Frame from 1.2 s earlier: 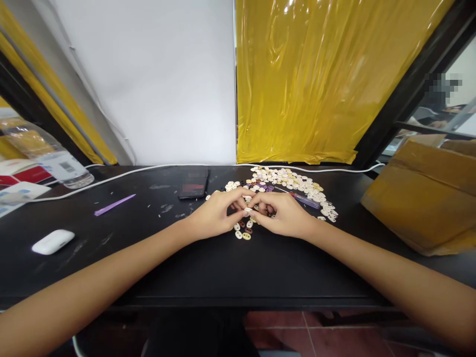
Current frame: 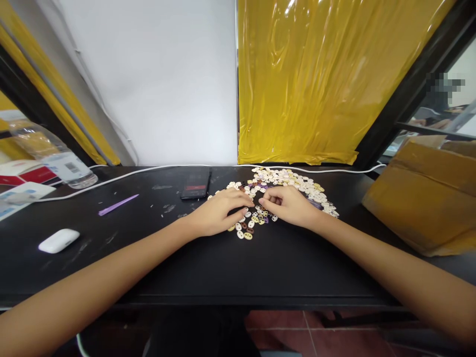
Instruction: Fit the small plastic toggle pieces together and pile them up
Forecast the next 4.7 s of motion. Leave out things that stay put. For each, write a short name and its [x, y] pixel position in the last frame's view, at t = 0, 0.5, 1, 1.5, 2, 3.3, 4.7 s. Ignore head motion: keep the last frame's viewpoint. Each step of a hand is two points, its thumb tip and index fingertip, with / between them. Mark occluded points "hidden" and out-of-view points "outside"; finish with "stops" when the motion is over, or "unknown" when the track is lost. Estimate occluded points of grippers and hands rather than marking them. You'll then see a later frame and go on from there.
left hand: [246, 211]/[257, 209] [243, 209]/[252, 211] [236, 206]/[247, 209] [253, 211]/[258, 207] [242, 209]/[250, 206] [244, 211]/[251, 217] [249, 204]/[250, 210]
right hand: [261, 202]/[269, 210] [260, 204]/[268, 212] [261, 204]/[268, 212] [254, 212]/[264, 218] [266, 213]/[271, 215] [259, 205]/[257, 210] [255, 203]/[251, 206]

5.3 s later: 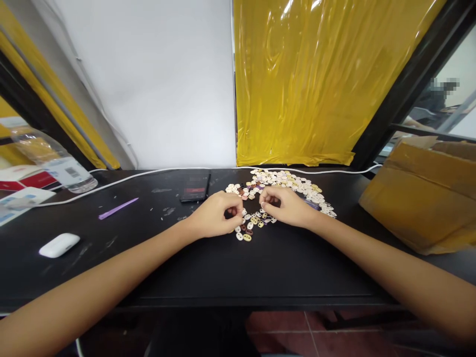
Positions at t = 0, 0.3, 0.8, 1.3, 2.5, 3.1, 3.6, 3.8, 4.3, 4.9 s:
left hand: [238, 215]/[238, 220] [236, 202]/[238, 208] [232, 202]/[244, 199] [238, 205]/[242, 206] [239, 208]/[248, 208] [234, 203]/[242, 200] [238, 202]/[240, 206] [243, 200]/[245, 204] [249, 206]/[249, 210] [226, 207]/[234, 206]
right hand: [266, 206]/[263, 208] [265, 206]/[263, 210] [265, 203]/[264, 207] [264, 203]/[263, 207] [265, 210]/[267, 213] [261, 201]/[273, 211] [259, 204]/[268, 213] [256, 209]/[258, 214] [257, 213]/[264, 219] [264, 208]/[273, 212]

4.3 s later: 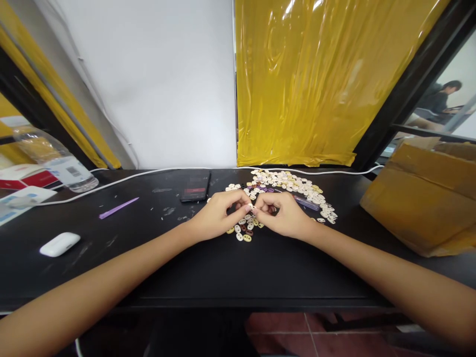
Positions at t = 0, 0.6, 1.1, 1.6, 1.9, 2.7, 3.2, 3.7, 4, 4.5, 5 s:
white oval toggle piece: hidden hidden hidden hidden hidden [237, 202] [251, 210] hidden hidden hidden hidden
left hand: [249, 207]/[249, 210] [226, 207]/[234, 206] [233, 204]/[244, 204] [248, 214]/[258, 200] [239, 211]/[250, 203] [236, 200]/[241, 203] [249, 208]/[253, 210] [235, 204]/[246, 199] [233, 203]/[247, 195] [230, 207]/[258, 205] [241, 206]/[242, 206]
right hand: [257, 214]/[264, 219] [264, 209]/[273, 213] [263, 209]/[266, 213] [257, 215]/[259, 217] [262, 215]/[262, 217] [259, 213]/[260, 215] [256, 214]/[262, 219] [266, 205]/[277, 209] [261, 201]/[275, 210] [260, 202]/[269, 211] [260, 202]/[267, 211]

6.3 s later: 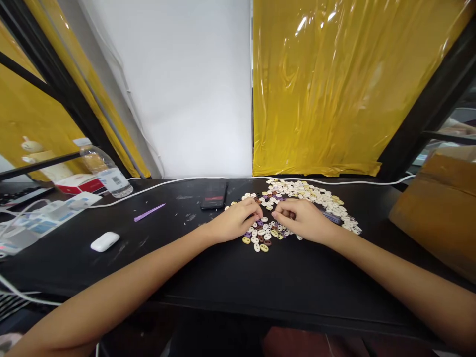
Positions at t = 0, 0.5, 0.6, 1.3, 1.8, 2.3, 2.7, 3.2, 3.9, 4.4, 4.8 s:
pink oval toggle piece: hidden [264, 220] [264, 221] [265, 217] [262, 216] [254, 206] [256, 205] [260, 210] [262, 216] [261, 209] [259, 204]
thin metal pin tool: hidden hidden hidden hidden hidden [294, 200] [279, 198] [267, 209] [268, 217] [267, 212] [266, 206]
left hand: [258, 216]/[262, 221] [269, 224]/[270, 210] [269, 226]/[268, 211] [266, 220]/[268, 211] [267, 220]/[262, 215] [258, 208]/[257, 201] [261, 206]/[258, 202] [265, 211]/[263, 206] [266, 218]/[266, 215] [266, 211]/[266, 208] [265, 205]/[262, 203]
right hand: [274, 214]/[280, 222] [269, 223]/[270, 222] [268, 223]/[269, 223] [271, 219]/[273, 222] [274, 213]/[272, 213] [304, 205]/[305, 207] [286, 199]/[285, 202] [273, 213]/[268, 217] [275, 218]/[273, 227] [270, 214]/[271, 222] [269, 209]/[274, 217]

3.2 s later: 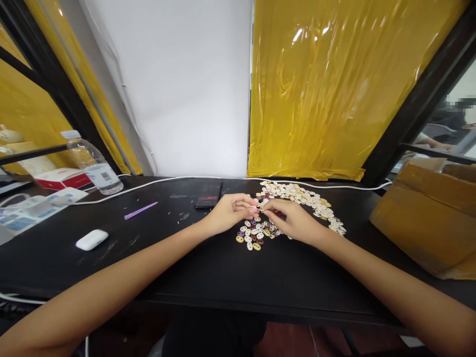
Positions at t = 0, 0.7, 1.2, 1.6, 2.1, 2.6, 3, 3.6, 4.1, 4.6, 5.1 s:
pink oval toggle piece: [254, 210] [256, 215] [256, 209] [254, 204] [255, 213] [242, 222] [242, 222] [242, 222] [242, 222] hidden hidden
left hand: [259, 211]/[258, 207] [260, 217]/[260, 215] [261, 211]/[260, 208] [260, 205]/[257, 203] [259, 215]/[256, 213] [234, 207]/[240, 209] [243, 214]/[244, 214] [249, 217]/[254, 214] [228, 213]/[233, 216] [255, 215]/[259, 212] [247, 216]/[256, 210]
right hand: [267, 213]/[262, 217] [269, 218]/[266, 226] [264, 214]/[265, 222] [263, 208]/[267, 217] [266, 212]/[269, 217] [276, 216]/[276, 218] [274, 216]/[272, 217] [270, 222]/[273, 225] [272, 218]/[272, 218] [264, 219]/[267, 222] [274, 218]/[277, 219]

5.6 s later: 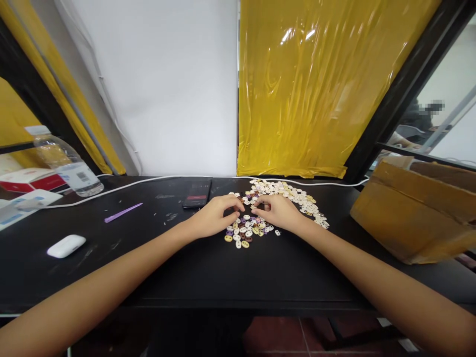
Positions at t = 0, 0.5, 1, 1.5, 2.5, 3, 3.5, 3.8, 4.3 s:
purple oval toggle piece: hidden hidden hidden [266, 199] [248, 213] hidden hidden hidden hidden
left hand: [238, 213]/[246, 213] [246, 213]/[248, 212] [239, 214]/[238, 218] [238, 216]/[236, 218] [249, 218]/[242, 224] [237, 218]/[231, 226] [242, 219]/[235, 223] [242, 219]/[236, 222] [244, 212]/[244, 210]
right hand: [254, 211]/[256, 210] [251, 207]/[254, 213] [259, 206]/[263, 212] [268, 204]/[265, 203] [248, 212]/[255, 218] [262, 210]/[266, 214] [269, 202]/[270, 204] [271, 200]/[269, 203] [261, 200]/[262, 207]

